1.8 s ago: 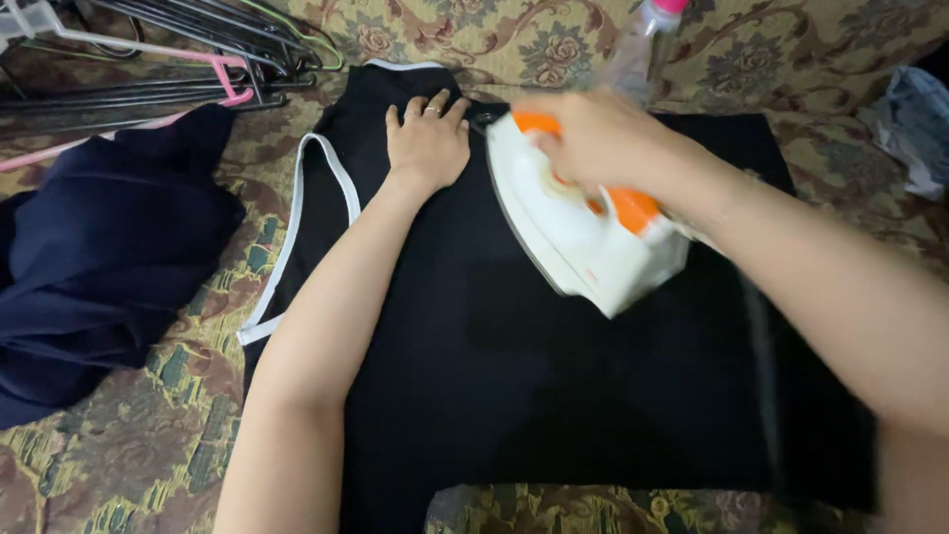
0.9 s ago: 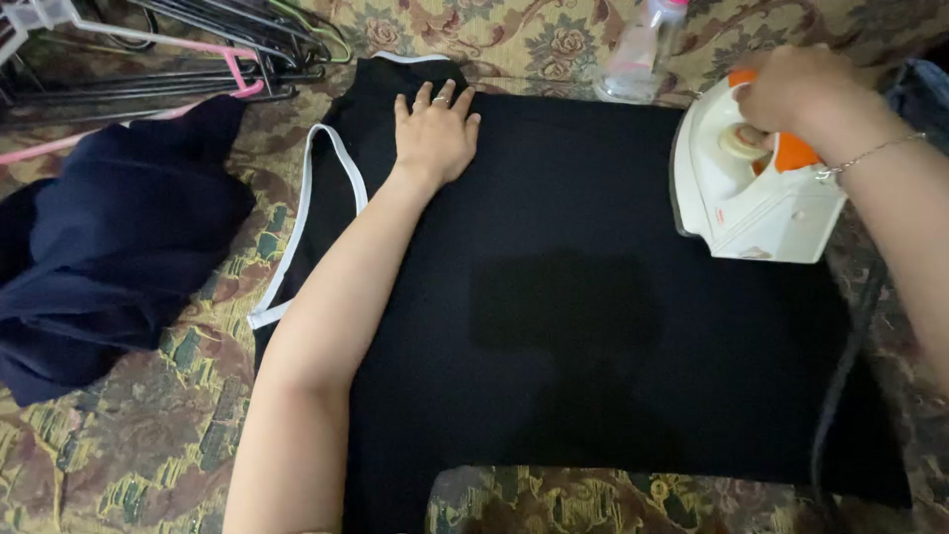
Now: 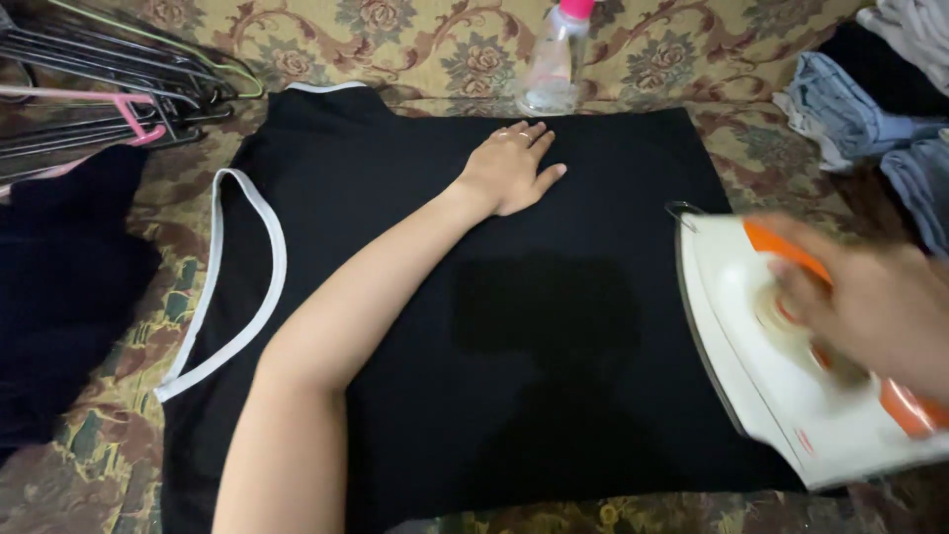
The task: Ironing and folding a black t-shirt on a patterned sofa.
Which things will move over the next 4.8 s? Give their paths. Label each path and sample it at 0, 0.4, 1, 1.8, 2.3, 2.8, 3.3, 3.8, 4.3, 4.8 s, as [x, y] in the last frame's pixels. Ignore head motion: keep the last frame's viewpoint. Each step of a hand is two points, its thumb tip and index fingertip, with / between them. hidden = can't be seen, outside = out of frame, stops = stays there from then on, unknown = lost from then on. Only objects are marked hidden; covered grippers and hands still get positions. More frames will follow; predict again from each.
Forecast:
white and orange clothes iron: [805, 349] [734, 193] [837, 314] [736, 158] [755, 189] [842, 412] [704, 400] [429, 405] [259, 425] [600, 380]
black t-shirt with white trim: [467, 311] [467, 311] [475, 277] [466, 271] [477, 281] stops
left hand: [560, 170]/[547, 131] [612, 148]/[609, 135] [674, 127]/[660, 118] [681, 64]/[689, 57] [648, 122]/[636, 103] [662, 181]/[663, 136] [451, 320]/[464, 260] [213, 318]/[225, 264] [49, 304]/[122, 256] [251, 358]/[253, 285]
right hand: [778, 274]/[763, 216] [712, 120]/[705, 80] [794, 233]/[783, 184] [719, 98]/[717, 64] [728, 115]/[716, 82] [807, 361]/[792, 286] [680, 410]/[634, 328] [376, 412]/[346, 353] [129, 433]/[142, 381] [547, 378]/[517, 299]

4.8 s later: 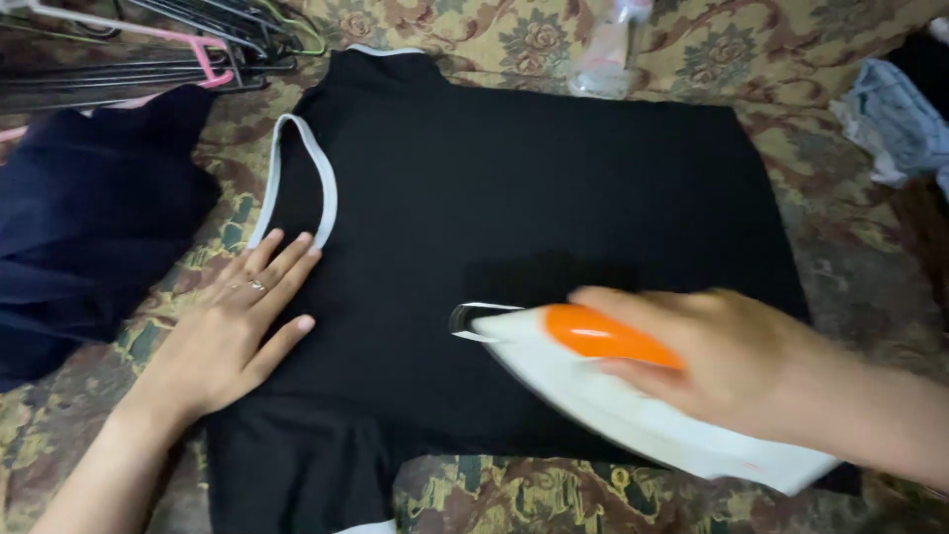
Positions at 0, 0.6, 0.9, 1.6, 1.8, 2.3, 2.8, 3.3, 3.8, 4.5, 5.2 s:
white and orange clothes iron: [660, 393] [732, 382] [520, 311] [400, 284] [503, 301] [408, 210] [366, 167] [583, 301] [508, 255] [367, 166] [445, 214]
black t-shirt with white trim: [504, 274] [504, 274] [504, 274] [504, 274] [504, 274] [504, 274] [504, 274] [504, 274] [438, 300] [479, 281] [483, 312]
left hand: [303, 323]/[313, 250] [300, 321]/[292, 237] [264, 300]/[207, 205] [268, 304]/[245, 232] [274, 307]/[255, 242] [279, 308]/[255, 241] [279, 307]/[254, 241] [293, 267]/[270, 215] [318, 101]/[317, 90] [297, 70]/[300, 45] [368, 77]/[377, 75]
right hand: [604, 384]/[576, 299] [682, 350]/[662, 275] [450, 269]/[449, 217] [318, 224]/[344, 188] [429, 243]/[462, 215] [340, 137]/[372, 123] [286, 91]/[322, 83] [507, 239]/[524, 201] [442, 189]/[466, 160] [280, 106]/[298, 93] [385, 139]/[404, 102]

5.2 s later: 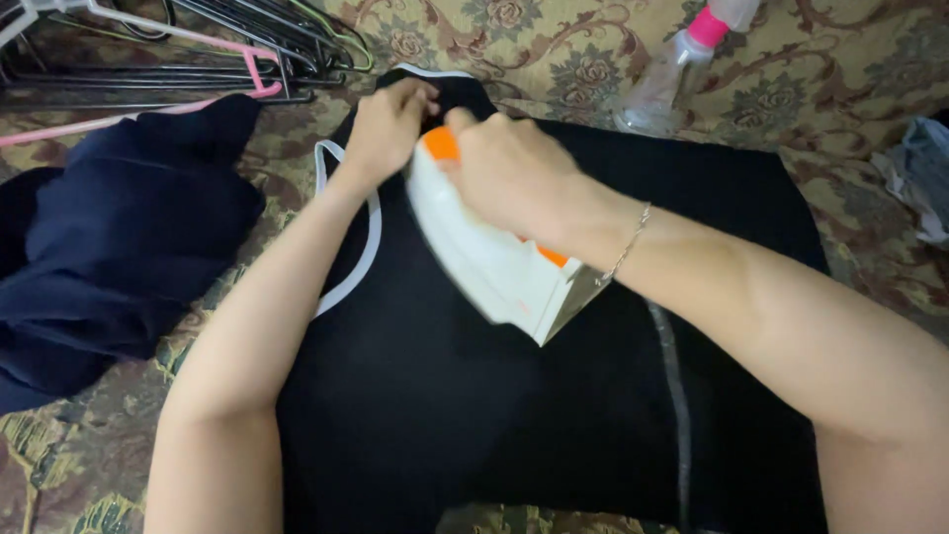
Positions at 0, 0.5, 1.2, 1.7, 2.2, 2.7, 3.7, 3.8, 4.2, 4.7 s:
white and orange clothes iron: [497, 245] [733, 236] [905, 427] [825, 494] [578, 482] [629, 477] [815, 218] [809, 202] [823, 232] [797, 220]
black t-shirt with white trim: [541, 353] [571, 315] stops
left hand: [424, 101]/[432, 99] [453, 141]/[447, 106] [497, 248]/[497, 200] [456, 421]/[473, 329] [339, 377]/[314, 293] [333, 380]/[310, 297] [610, 151]/[585, 121] [609, 154]/[585, 122] [627, 173]/[621, 142] [630, 186]/[619, 139]
right hand: [446, 167]/[466, 131] [701, 155]/[737, 137] [883, 335]/[925, 331] [819, 495]/[773, 402] [547, 488]/[516, 408] [596, 474]/[557, 390] [795, 138]/[823, 133] [786, 126]/[823, 134] [800, 151]/[824, 122] [778, 139]/[807, 135]

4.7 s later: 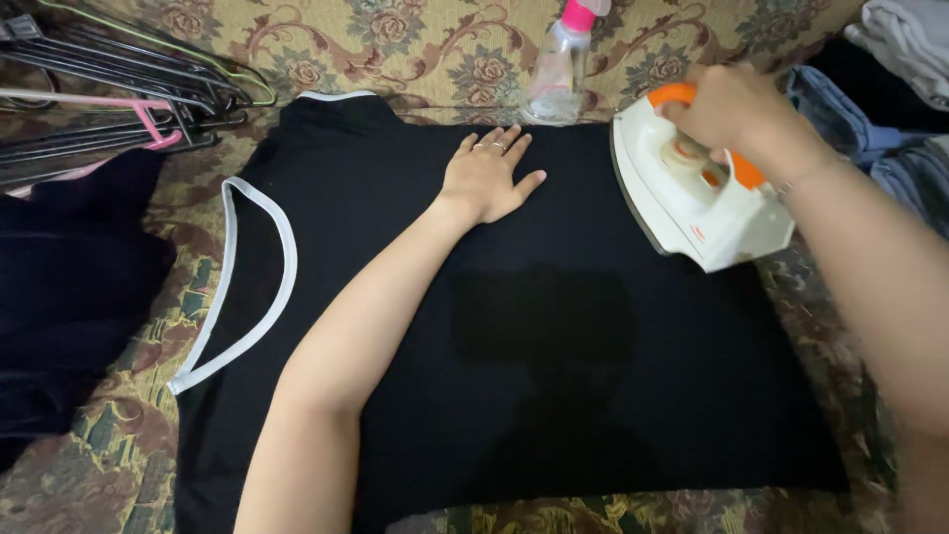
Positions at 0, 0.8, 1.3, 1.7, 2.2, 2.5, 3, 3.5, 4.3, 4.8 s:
white and orange clothes iron: [697, 181] [798, 356] [797, 465] [774, 312] [722, 155] [743, 232] [744, 442] [457, 444] [635, 371] [684, 366]
left hand: [541, 175]/[525, 132] [561, 193]/[557, 151] [674, 158]/[656, 125] [684, 116]/[678, 111] [602, 203]/[605, 161] [427, 252]/[421, 198] [287, 312]/[282, 250] [275, 302]/[282, 251] [244, 300]/[252, 250] [269, 320]/[277, 260]
right hand: [663, 109]/[690, 101] [755, 323]/[740, 267] [802, 475]/[766, 378] [745, 256]/[764, 212] [686, 86]/[715, 70] [697, 175]/[705, 146] [762, 479]/[705, 403] [418, 457]/[391, 378] [597, 361]/[578, 285] [634, 339]/[624, 275]

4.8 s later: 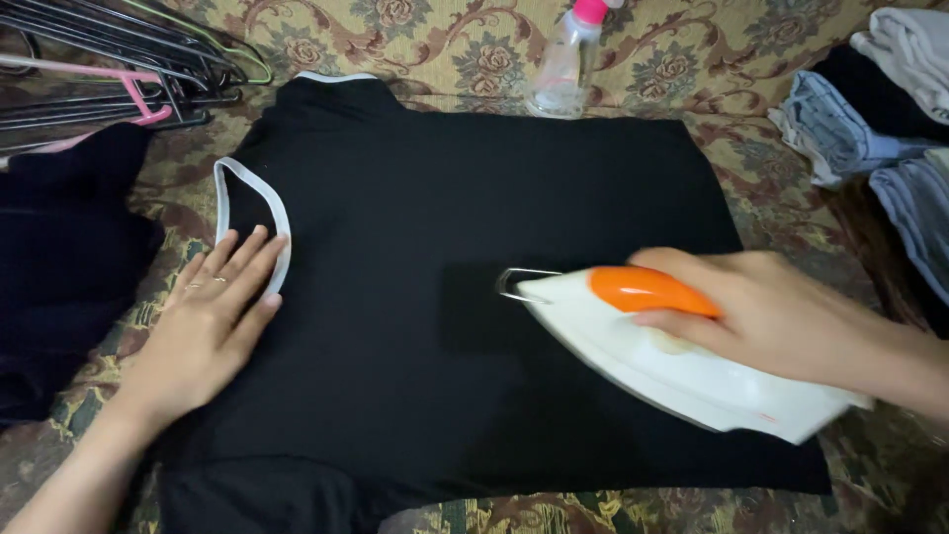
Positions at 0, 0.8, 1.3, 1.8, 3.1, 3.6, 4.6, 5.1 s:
white and orange clothes iron: [694, 353] [547, 244] [821, 281] [888, 303] [838, 246] stops
black t-shirt with white trim: [467, 304] [467, 304] [467, 304] [467, 304] [487, 286] [483, 329] [495, 327] [493, 335]
left hand: [270, 301]/[278, 239] [276, 299]/[287, 244] [274, 301]/[285, 244] [292, 272]/[294, 218] [217, 100]/[211, 84] [219, 281]/[240, 248] [226, 172]/[239, 151] [232, 177]/[239, 162]
right hand: [643, 326]/[632, 263] [506, 159]/[525, 120] [773, 195]/[797, 154] [863, 216]/[889, 197] [721, 145]/[738, 143] [729, 256]/[733, 243] [713, 156]/[742, 167] [723, 181]/[743, 186]

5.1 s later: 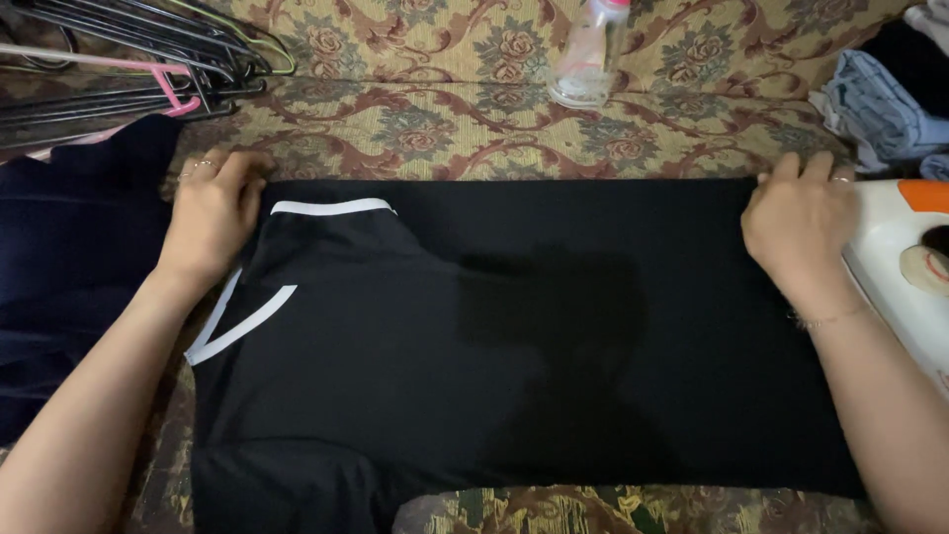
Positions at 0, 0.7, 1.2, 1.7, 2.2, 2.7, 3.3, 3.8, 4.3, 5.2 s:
white and orange clothes iron: [908, 264] [908, 264] [908, 264] [908, 264] [908, 264] [908, 264] [908, 264] hidden hidden [540, 256]
left hand: [255, 179]/[261, 164] [262, 186]/[263, 175] [298, 265]/[305, 248] [324, 241]/[342, 214] [387, 292]/[387, 216] [402, 245]/[403, 221] [397, 80]/[384, 80] [395, 100]/[390, 75] [334, 231]/[307, 183] [256, 194]/[244, 173]
right hand: [759, 180]/[781, 186] [675, 205]/[731, 161] [677, 203]/[732, 161] [676, 205]/[729, 164] [679, 207]/[732, 163] [680, 204]/[733, 164] [792, 198]/[851, 164] unknown

